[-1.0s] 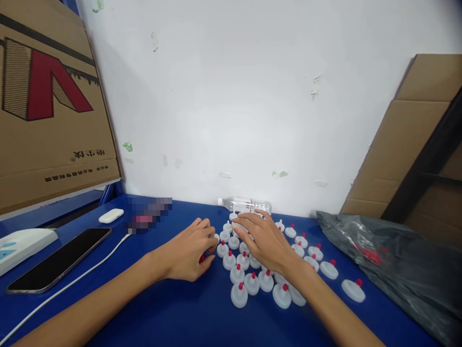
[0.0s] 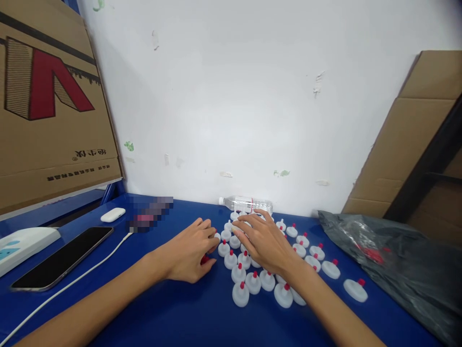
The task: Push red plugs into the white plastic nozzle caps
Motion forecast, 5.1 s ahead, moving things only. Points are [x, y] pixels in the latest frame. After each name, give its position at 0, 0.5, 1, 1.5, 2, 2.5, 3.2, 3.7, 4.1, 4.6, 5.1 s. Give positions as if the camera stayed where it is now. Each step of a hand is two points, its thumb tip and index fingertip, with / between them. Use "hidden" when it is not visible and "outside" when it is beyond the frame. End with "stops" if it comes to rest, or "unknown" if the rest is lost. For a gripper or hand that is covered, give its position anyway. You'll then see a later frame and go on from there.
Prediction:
white plastic nozzle cap: hidden hidden [228, 230] [227, 234] [227, 236] [229, 232] [215, 213] [196, 229] hidden hidden hidden
small red plug: hidden hidden hidden [218, 232] [218, 232] [219, 232] hidden hidden hidden [195, 222] [195, 222]
left hand: [214, 260]/[211, 258] [215, 255]/[212, 259] [218, 233]/[224, 231] [221, 235]/[221, 233] [220, 236]/[223, 237] [223, 235]/[224, 232] [211, 215]/[215, 213] [198, 220]/[198, 221] [204, 246]/[204, 248] stops
right hand: [237, 231]/[231, 227] [235, 233]/[231, 228] [242, 233]/[226, 226] [236, 237]/[221, 228] [233, 240]/[220, 231] [229, 242]/[226, 224] [236, 231]/[231, 217] [234, 241]/[239, 253] [234, 242]/[234, 237] [233, 243]/[235, 240] [237, 235]/[240, 238]

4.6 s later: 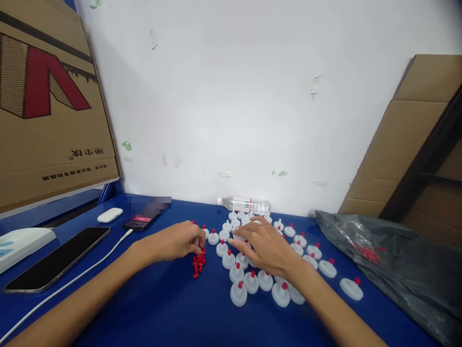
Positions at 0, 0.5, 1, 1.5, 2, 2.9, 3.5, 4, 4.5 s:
small red plug: hidden hidden hidden [207, 244] [214, 233] hidden hidden hidden [224, 307]
left hand: [201, 251]/[202, 252] [202, 249]/[205, 250] [202, 249]/[207, 252] [206, 250]/[207, 251] [213, 237]/[217, 237] [218, 237]/[218, 240] [213, 236]/[213, 249] [230, 261]/[227, 269] [225, 272]/[214, 280]
right hand: [232, 242]/[233, 240] [235, 235]/[238, 237] [235, 236]/[237, 239] [234, 237]/[237, 240] [233, 237]/[225, 225] [226, 245]/[217, 233] [223, 249]/[214, 239] [229, 243]/[218, 248] [233, 237]/[227, 244]

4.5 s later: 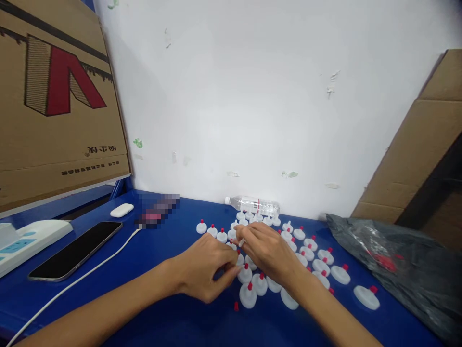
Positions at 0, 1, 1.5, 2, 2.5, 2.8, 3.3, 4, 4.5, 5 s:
white plastic nozzle cap: hidden [239, 228] [241, 228] [239, 238] [241, 237] [244, 227] [243, 241] [242, 247] stops
small red plug: [236, 307] [229, 223] [231, 230] [233, 238] [233, 237] [236, 226] [243, 234] [243, 239] stops
left hand: [236, 272]/[225, 279] [228, 228]/[234, 223] [230, 231]/[240, 230] [233, 238]/[237, 239] [236, 236]/[239, 238] [231, 230]/[235, 230] [216, 252]/[217, 256] [229, 231]/[235, 230] [232, 235]/[237, 235] [233, 236]/[238, 235]
right hand: [245, 237]/[238, 243] [240, 238]/[239, 226] [241, 238]/[243, 236] [248, 241]/[243, 248] [247, 242]/[247, 253] [245, 234]/[238, 224] [244, 236]/[243, 234] [247, 230]/[246, 235] [246, 229]/[247, 238] [245, 232]/[246, 240]

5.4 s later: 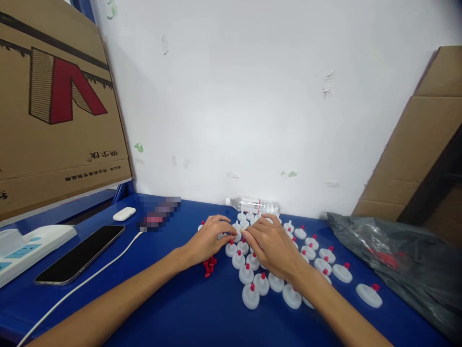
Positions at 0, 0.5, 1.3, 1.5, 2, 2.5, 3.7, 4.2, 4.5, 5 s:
left hand: [234, 238]/[240, 238] [235, 239]/[244, 239] [236, 227]/[242, 226] [237, 229]/[242, 227] [239, 230]/[242, 231] [244, 241]/[252, 226] [202, 205]/[201, 208] [202, 214]/[205, 217] [204, 209]/[208, 212] [206, 208]/[211, 214]
right hand: [246, 233]/[248, 243] [246, 232]/[246, 241] [238, 243]/[238, 221] [240, 239]/[238, 229] [242, 239]/[238, 227] [245, 237]/[235, 224] [288, 204]/[282, 202] [292, 207]/[289, 212] stops

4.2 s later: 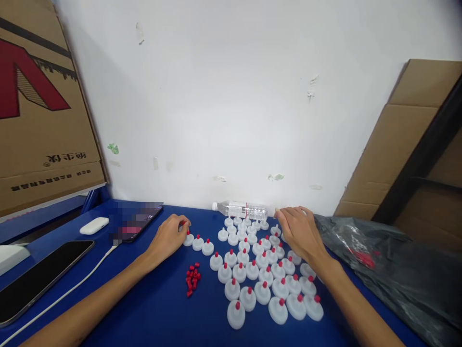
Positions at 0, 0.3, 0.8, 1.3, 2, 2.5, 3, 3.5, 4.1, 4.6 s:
white plastic nozzle cap: hidden hidden hidden hidden hidden hidden hidden [260, 227] [256, 229] [245, 234]
small red plug: hidden hidden hidden hidden hidden hidden hidden hidden [194, 261] [203, 237]
left hand: [186, 223]/[190, 226] [188, 219]/[193, 221] [190, 218]/[196, 223] [190, 219]/[197, 222] [191, 223]/[197, 216] [191, 223]/[197, 212] [188, 224]/[196, 227] [199, 250]/[197, 258] [202, 264]/[199, 269] [208, 238]/[215, 236]
right hand: [279, 214]/[276, 219] [279, 215]/[273, 218] [281, 212]/[275, 216] [277, 212]/[272, 219] [282, 210]/[276, 219] [267, 218]/[256, 219] [257, 233]/[255, 245] [260, 229]/[257, 230] [257, 234]/[246, 225] [247, 246]/[239, 220]

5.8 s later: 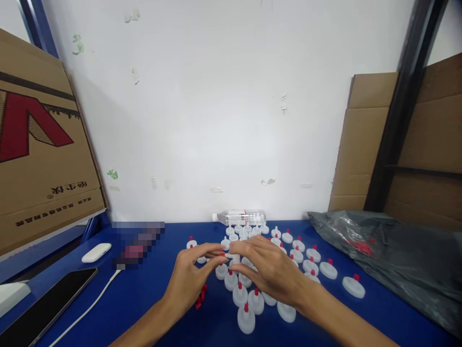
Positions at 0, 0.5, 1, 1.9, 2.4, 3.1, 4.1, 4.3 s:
white plastic nozzle cap: [235, 258] [230, 259] [209, 224] [209, 244] stops
white plastic nozzle cap: hidden hidden hidden [251, 241] [247, 253] [238, 253] [234, 265] [233, 263]
small red plug: [223, 254] [221, 259] [216, 249] [209, 236] stops
small red plug: hidden hidden hidden hidden [203, 287] [224, 251] hidden hidden
left hand: [226, 256]/[227, 251] [222, 257]/[221, 273] [206, 220]/[207, 225] [206, 269]/[206, 270] [212, 286]/[208, 289] [225, 251]/[228, 251] [227, 264]/[222, 285] [227, 264]/[223, 281]
right hand: [233, 267]/[228, 252] [232, 273]/[230, 260] [242, 231]/[245, 241] [253, 245]/[246, 243] [248, 254]/[242, 250] [243, 267]/[234, 252] [245, 274]/[237, 285] [242, 273]/[232, 280]

